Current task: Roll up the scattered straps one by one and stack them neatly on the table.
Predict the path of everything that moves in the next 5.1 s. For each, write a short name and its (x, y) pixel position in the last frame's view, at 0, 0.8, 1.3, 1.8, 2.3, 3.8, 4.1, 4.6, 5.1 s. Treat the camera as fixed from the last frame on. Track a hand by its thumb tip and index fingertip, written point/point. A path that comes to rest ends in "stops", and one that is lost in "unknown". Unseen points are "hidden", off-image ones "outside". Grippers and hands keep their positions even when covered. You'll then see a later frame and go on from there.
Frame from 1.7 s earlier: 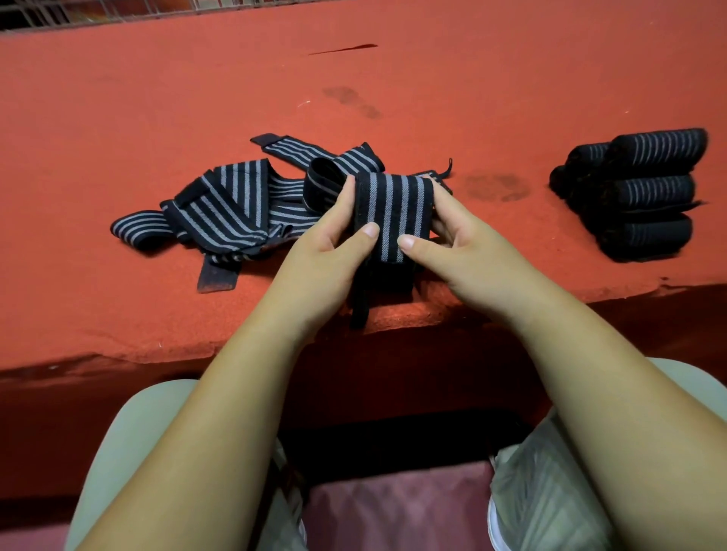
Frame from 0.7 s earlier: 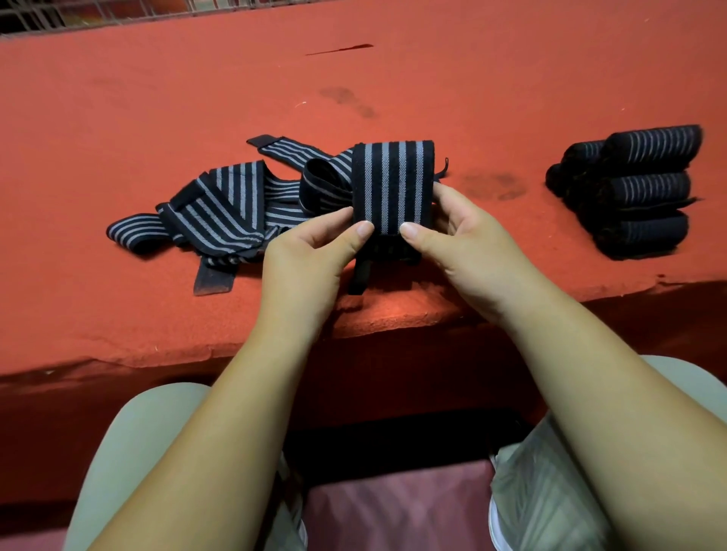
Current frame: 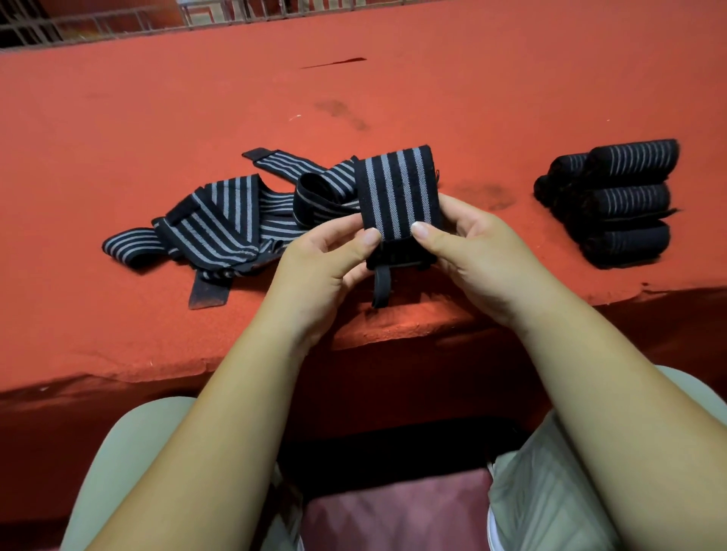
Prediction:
folded black and grey striped strap: (399, 201) (493, 182) (487, 183) (493, 179) stops
black and grey striped strap: (321, 200) (321, 200) (321, 200) (321, 200) (360, 225) (383, 208) (375, 224) (413, 229) (411, 253)
left hand: (372, 238)/(377, 222) (480, 207)/(482, 202) (476, 197)/(479, 205) (452, 210)/(458, 203) (337, 213)/(345, 200) (381, 229)/(378, 186) (354, 210)/(363, 206) (400, 276)/(391, 232) (394, 224)/(386, 265)
right hand: (414, 230)/(401, 200) (516, 191)/(504, 201) (520, 203)/(512, 201) (515, 199)/(502, 176) (415, 234)/(381, 215) (397, 215)/(392, 201) (386, 234)/(391, 225) (431, 184)/(431, 189) (474, 171)/(467, 180)

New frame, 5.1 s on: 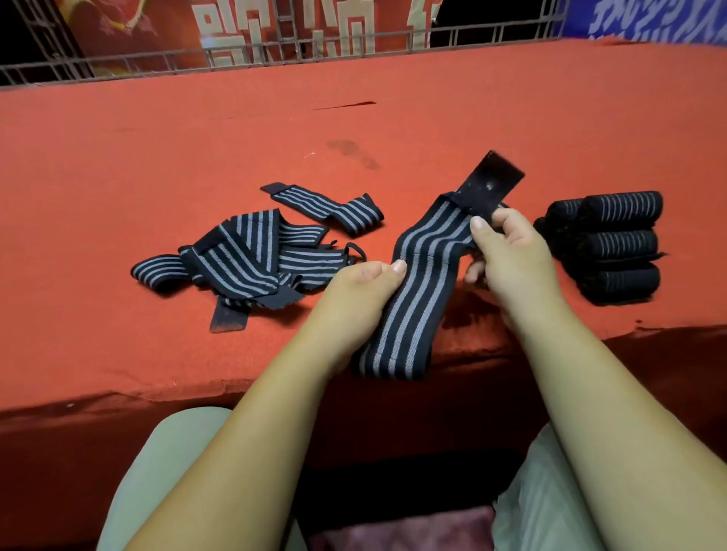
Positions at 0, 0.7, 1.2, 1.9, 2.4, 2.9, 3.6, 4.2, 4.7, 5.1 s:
black and grey striped strap: (418, 290) (426, 319) (421, 317) (422, 304) (420, 303) (418, 305) (423, 304) (429, 320) stops
left hand: (404, 264)/(396, 301) (410, 280)/(400, 258) (411, 252)/(425, 224) (409, 237)/(422, 235) (411, 222)/(404, 199) (411, 213)/(421, 189) (415, 217)/(424, 217) (371, 264)/(380, 264) (316, 316)/(292, 265) (280, 296)/(278, 285)
right hand: (477, 219)/(470, 226) (452, 232)/(444, 236) (474, 240)/(463, 231) (467, 241)/(453, 244) (473, 248)/(450, 244) (475, 257)/(452, 246) (472, 258)/(451, 246) (457, 255)/(434, 261) (374, 265)/(360, 263) (325, 275)/(311, 271)

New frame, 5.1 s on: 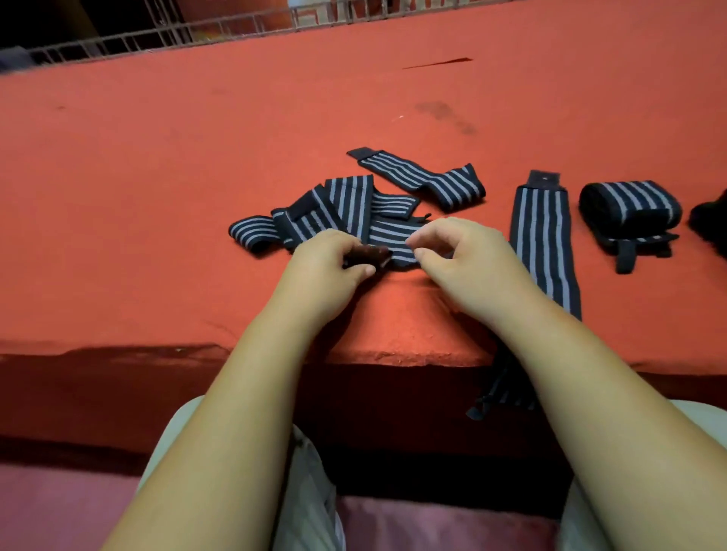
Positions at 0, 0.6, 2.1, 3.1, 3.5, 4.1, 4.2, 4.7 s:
black and grey striped strap: (316, 222) (350, 265) (436, 179) (456, 178) (509, 161) (498, 165) (499, 169) (519, 169)
left hand: (369, 269)/(367, 256) (330, 244)/(339, 243) (321, 236)/(334, 220) (343, 243)/(344, 238) (308, 237)/(312, 234) (404, 220)/(409, 182) (408, 218)/(407, 176) (437, 190)/(440, 188)
right hand: (423, 250)/(407, 245) (370, 285)/(362, 280) (503, 154)/(495, 157) (562, 171)/(551, 181) (635, 147)/(624, 170) (624, 147)/(609, 162) (626, 148)/(611, 167) (648, 150)/(621, 187)

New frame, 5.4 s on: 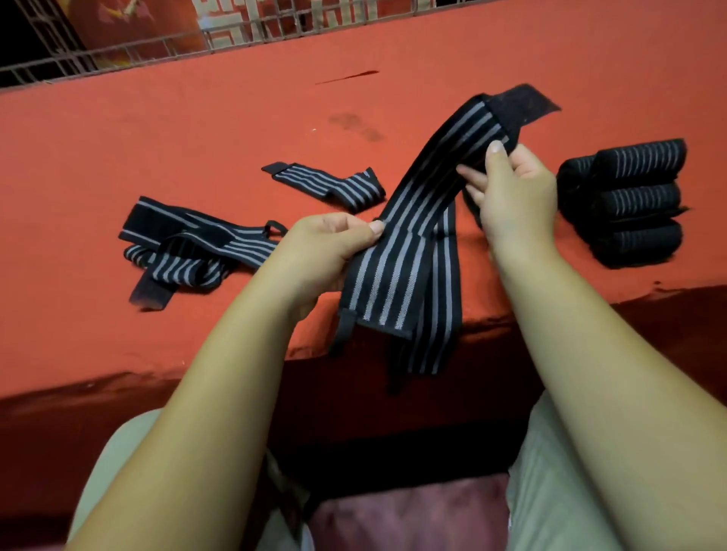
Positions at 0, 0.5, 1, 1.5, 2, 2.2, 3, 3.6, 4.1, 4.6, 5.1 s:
black and grey striped strap: (415, 222) (396, 249) (382, 258) (380, 288) (372, 294) stops
black and grey striped strap: (332, 186) (332, 186) (332, 186) (332, 186) (332, 186) (332, 186) (322, 184) (339, 254) (353, 261) (365, 274) (329, 301)
left hand: (381, 230)/(375, 245) (363, 291)/(354, 303) (355, 302)/(334, 310) (359, 301)/(333, 303) (340, 251)/(323, 272) (336, 223)/(345, 221) (312, 180)/(295, 163) (322, 239)/(327, 235) (326, 244)/(340, 244) (297, 217)/(314, 225) (327, 205)/(329, 200)
right hand: (493, 147)/(478, 173) (472, 161)/(462, 187) (427, 139)/(424, 133) (403, 181)/(414, 165) (406, 203)/(381, 206) (396, 202)/(377, 211) (384, 221)/(373, 220) (333, 224)/(336, 219) (348, 201)/(347, 227) (353, 240)/(322, 233) (352, 190)/(356, 196)

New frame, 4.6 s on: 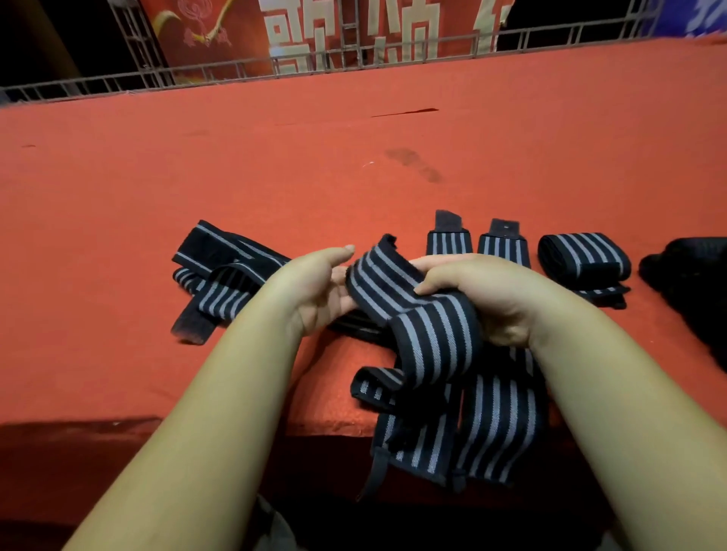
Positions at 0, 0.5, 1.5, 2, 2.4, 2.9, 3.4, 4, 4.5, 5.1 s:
black and grey striped strap: (420, 324) (378, 347) (435, 358) (431, 389) (433, 388) (449, 344) (439, 328) (437, 320) (432, 344) (427, 352)
left hand: (359, 256)/(374, 265) (396, 250)/(398, 243) (390, 515)/(377, 490) (392, 535)/(412, 524) outside/(410, 547) (393, 502)/(403, 456) (390, 433)/(378, 407) (403, 394)/(379, 395) (428, 230)/(418, 225) (433, 236)/(431, 224)
right hand: (422, 293)/(389, 281) (427, 237)/(428, 241) (487, 245)/(498, 236) (487, 236)/(487, 226) (489, 236)/(484, 229) (522, 211)/(502, 201) (490, 208)/(477, 194) (485, 206)/(472, 196) (483, 213)/(479, 209) (479, 233)/(480, 216)

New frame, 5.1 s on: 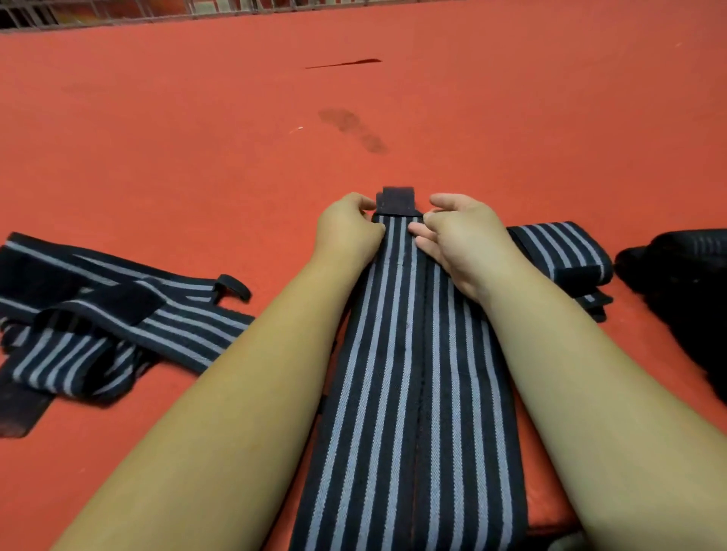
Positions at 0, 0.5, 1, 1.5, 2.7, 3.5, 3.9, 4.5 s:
black and grey striped strap: (375, 375) (376, 373) (383, 346) (346, 393) outside outside outside outside
left hand: (374, 226)/(373, 211) (389, 220)/(367, 207) (376, 169)/(381, 165) (227, 28)/(220, 49) (202, 436)/(229, 387) (227, 497)/(227, 430) (170, 478)/(194, 465) (211, 517)/(215, 427)
right hand: (431, 224)/(432, 200) (426, 234)/(425, 214) (431, 186)/(427, 178) (386, 68)/(360, 7) (401, 400)/(356, 402) (388, 393)/(369, 421) (385, 441)/(365, 447) (348, 489)/(326, 395)

